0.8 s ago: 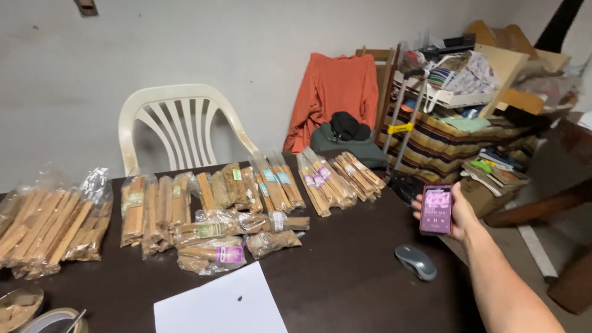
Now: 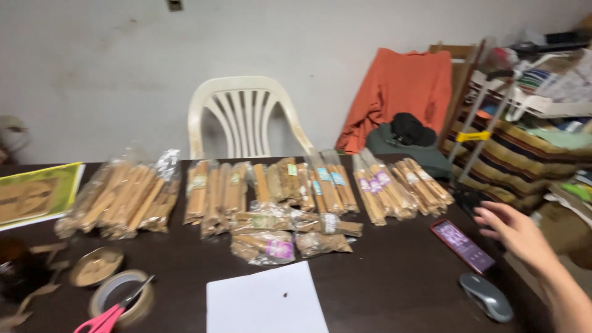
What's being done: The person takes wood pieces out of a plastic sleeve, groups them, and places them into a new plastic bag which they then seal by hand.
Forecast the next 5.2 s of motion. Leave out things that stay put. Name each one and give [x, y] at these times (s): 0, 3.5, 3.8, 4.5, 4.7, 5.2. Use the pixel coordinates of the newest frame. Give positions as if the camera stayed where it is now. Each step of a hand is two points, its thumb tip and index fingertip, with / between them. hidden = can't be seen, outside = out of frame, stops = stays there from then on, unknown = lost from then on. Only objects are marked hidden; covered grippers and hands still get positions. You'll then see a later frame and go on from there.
bunch of yellow-labelled wood packets: [216, 194] [218, 193] [210, 202] [203, 224] [199, 225] [201, 235]

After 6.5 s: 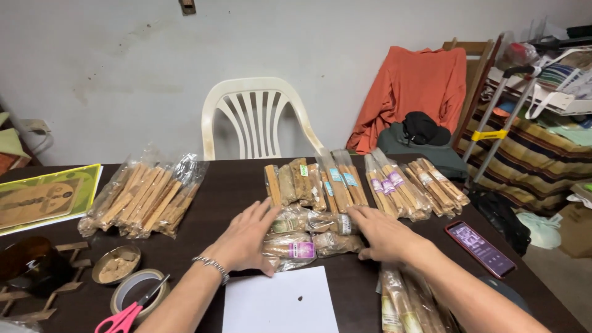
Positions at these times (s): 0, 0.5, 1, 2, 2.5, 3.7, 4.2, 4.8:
bunch of mixed-label wood packets: [305, 236] [278, 241] [236, 226] [231, 214] [231, 214] [223, 205] stops
left hand: [273, 279]/[280, 206] [248, 267]/[264, 220] [206, 225]/[229, 211] outside outside [223, 256]/[229, 244] outside/[241, 329] outside
right hand: [361, 260]/[348, 208] [314, 260]/[298, 229] [249, 255]/[257, 221] [373, 332]/[363, 280] outside outside outside outside

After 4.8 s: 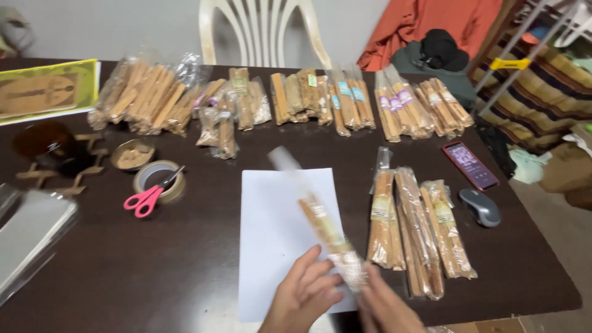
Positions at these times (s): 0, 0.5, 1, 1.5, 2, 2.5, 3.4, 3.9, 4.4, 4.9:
yellow-labelled plastic sleeve: [326, 229] [324, 250] [316, 251] [260, 237] [244, 242] [255, 251] [287, 232] [291, 249] [274, 247] [285, 242]
small bunch of wood sticks: [332, 239] [319, 272] [307, 277] [236, 254] [222, 253] [240, 258] [278, 252] [284, 260] [269, 257] [282, 252]
white sheet of paper: [287, 238] [287, 238] [287, 238] [287, 238] [287, 238] [306, 244] [307, 242] [301, 245] [278, 254] [278, 254]
left hand: [330, 290]/[327, 252] [318, 293]/[329, 263] [301, 331]/[300, 275] [168, 268]/[181, 251] [166, 251]/[174, 245] [180, 239]/[193, 239] [272, 291]/[258, 267] [258, 299]/[250, 287] [242, 291]/[233, 303] [272, 303]/[258, 297]
right hand: [368, 296]/[372, 267] [346, 212]/[332, 193] [350, 170]/[347, 174] [331, 203]/[333, 211] [314, 224]/[311, 212] [322, 240]/[308, 212] [302, 219]/[292, 210] [317, 283]/[329, 228] [301, 301]/[304, 253] [285, 320]/[263, 295]

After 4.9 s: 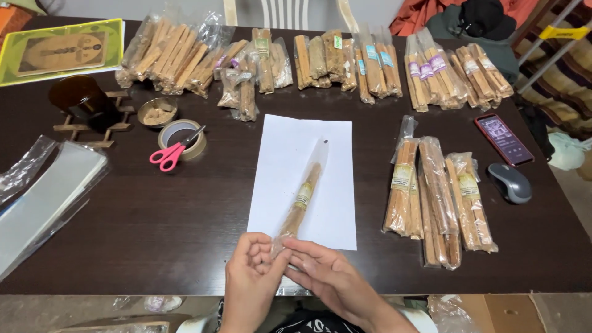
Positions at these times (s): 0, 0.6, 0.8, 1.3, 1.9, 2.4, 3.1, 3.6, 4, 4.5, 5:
yellow-labelled plastic sleeve: [303, 196] [302, 196] [302, 200] [293, 214] [293, 215] [288, 217] [284, 221] [267, 216] [269, 215] [274, 234] [267, 235]
small bunch of wood sticks: [301, 202] [302, 198] [304, 194] [304, 188] [306, 187] [297, 186] [291, 191] [281, 186] [289, 185] [293, 177] [289, 178]
white sheet of paper: [304, 178] [304, 178] [304, 178] [304, 178] [304, 178] [304, 178] [304, 178] [286, 191] [289, 192] [274, 191] [274, 191]
left hand: [288, 253]/[275, 246] [293, 261]/[294, 276] [293, 267]/[294, 281] [284, 282]/[281, 305] [282, 266]/[270, 293] [285, 278]/[267, 303] [288, 254]/[276, 267] [264, 234]/[252, 251] [264, 234]/[251, 250] [277, 240]/[263, 242] [259, 254]/[258, 259]
right hand: [301, 265]/[280, 243] [304, 258]/[282, 237] [303, 254]/[282, 231] [299, 234]/[276, 231] [301, 233]/[277, 225] [296, 236]/[272, 226] [286, 254]/[268, 233] [325, 257]/[320, 226] [331, 265]/[328, 226] [283, 236]/[266, 218] [270, 231]/[261, 224]

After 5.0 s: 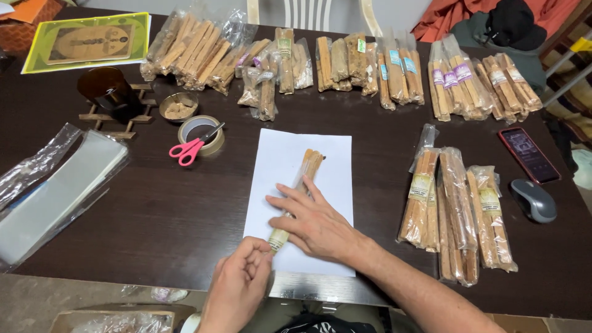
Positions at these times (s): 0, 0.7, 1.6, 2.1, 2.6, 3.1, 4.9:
yellow-labelled plastic sleeve: [278, 238] [242, 221] [215, 224] [176, 236] [139, 246] [129, 240] [147, 232]
small bunch of wood sticks: [304, 182] [284, 194] [279, 195] [282, 190] [292, 191] [303, 188] [303, 188]
left hand: [270, 256]/[268, 261] [221, 234]/[222, 223] [193, 234]/[196, 226] [150, 245]/[156, 236] [108, 259]/[113, 249] [201, 229]/[193, 213] [140, 247]/[127, 217]
right hand: [282, 234]/[273, 227] [317, 181]/[295, 161] [305, 185]/[296, 176] [309, 184]/[299, 173] [322, 177]/[309, 167] [331, 278]/[316, 231] [322, 270]/[331, 284]

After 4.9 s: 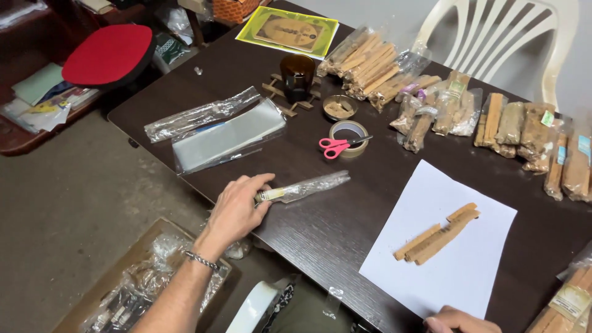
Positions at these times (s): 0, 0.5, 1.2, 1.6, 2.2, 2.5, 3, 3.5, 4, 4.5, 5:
yellow-labelled plastic sleeve: [276, 194] [310, 200] [347, 201] [377, 184] [368, 189] stops
clear unlabelled plastic bag: hidden hidden hidden hidden hidden [262, 118] [413, 240] [427, 300] [434, 297] [449, 301] [488, 320]
left hand: [271, 203]/[273, 175] [307, 210]/[310, 183] [342, 218]/[336, 197] [328, 242]/[323, 217] [251, 140]/[255, 138] [259, 125]/[261, 118] [378, 238]/[388, 250] [392, 318]/[382, 322] [359, 267]/[360, 272] outside/[429, 275] outside
right hand: [424, 316]/outside [383, 206]/[381, 186] [350, 185]/[359, 161] [380, 167]/[386, 146] [393, 221]/[417, 174] [430, 281]/[448, 236] [405, 288]/[452, 232] outside/[462, 277] [520, 315]/[511, 324] [507, 330]/[487, 318] [522, 329]/[525, 304]

